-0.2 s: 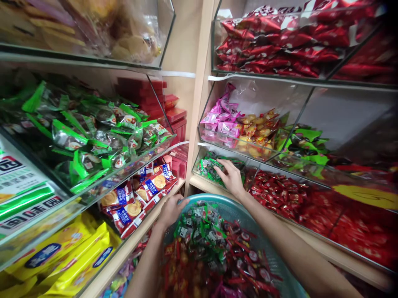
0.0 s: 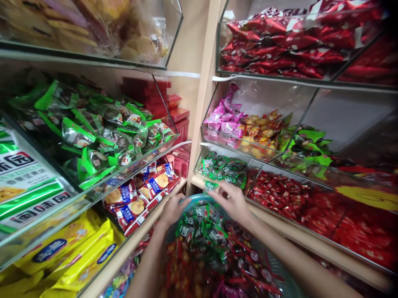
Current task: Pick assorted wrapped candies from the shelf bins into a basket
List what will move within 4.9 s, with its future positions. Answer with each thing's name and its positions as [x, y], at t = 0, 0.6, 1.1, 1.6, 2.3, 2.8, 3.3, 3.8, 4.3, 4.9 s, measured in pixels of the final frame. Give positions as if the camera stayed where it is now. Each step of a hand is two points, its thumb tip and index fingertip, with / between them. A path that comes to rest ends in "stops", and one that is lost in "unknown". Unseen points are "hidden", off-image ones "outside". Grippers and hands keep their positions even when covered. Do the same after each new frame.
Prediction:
green wrapped candies: [211, 186] [202, 216] hidden hidden hidden hidden hidden hidden hidden hidden
green wrapped candies: hidden hidden hidden [222, 167] [199, 213] hidden hidden hidden hidden hidden
green wrapped candies: hidden hidden hidden hidden hidden hidden hidden hidden [213, 167] [197, 208]
right hand: [211, 192]/[209, 184] [205, 223]/[203, 216] [220, 169]/[222, 159] [219, 166]/[221, 159] [200, 221]/[195, 211] [191, 229]/[188, 209] [210, 166]/[206, 158] [210, 166]/[205, 159] [211, 165]/[210, 163] [196, 207]/[195, 204]

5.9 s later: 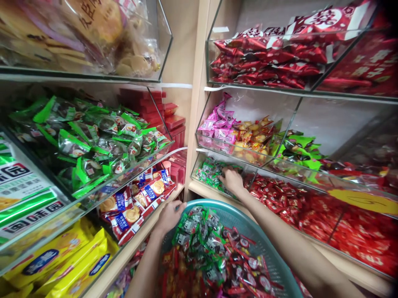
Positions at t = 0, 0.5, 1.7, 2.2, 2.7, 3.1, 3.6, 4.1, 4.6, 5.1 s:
teal plastic basket: [224, 257] [220, 256] [225, 271] [224, 269] [225, 269] [225, 266] [227, 270] stops
green wrapped candies: hidden hidden hidden hidden hidden hidden hidden [218, 172] [226, 239] hidden
right hand: [220, 176]/[222, 173] [222, 177]/[222, 171] [228, 275]/[212, 251] [230, 272]/[206, 253] [218, 249]/[208, 227] [206, 177]/[211, 172] [208, 176]/[210, 175] [219, 171]/[216, 167] [229, 239]/[221, 234] [230, 240]/[223, 233]

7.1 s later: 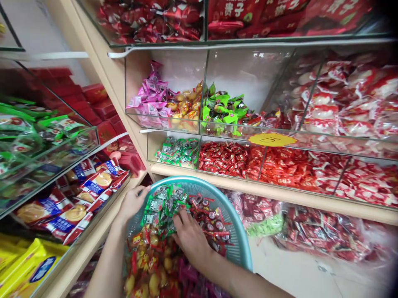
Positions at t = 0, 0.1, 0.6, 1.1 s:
right hand: [180, 230]/[174, 221] [179, 232]/[174, 221] [178, 180]/[176, 171] [182, 157]/[178, 158]

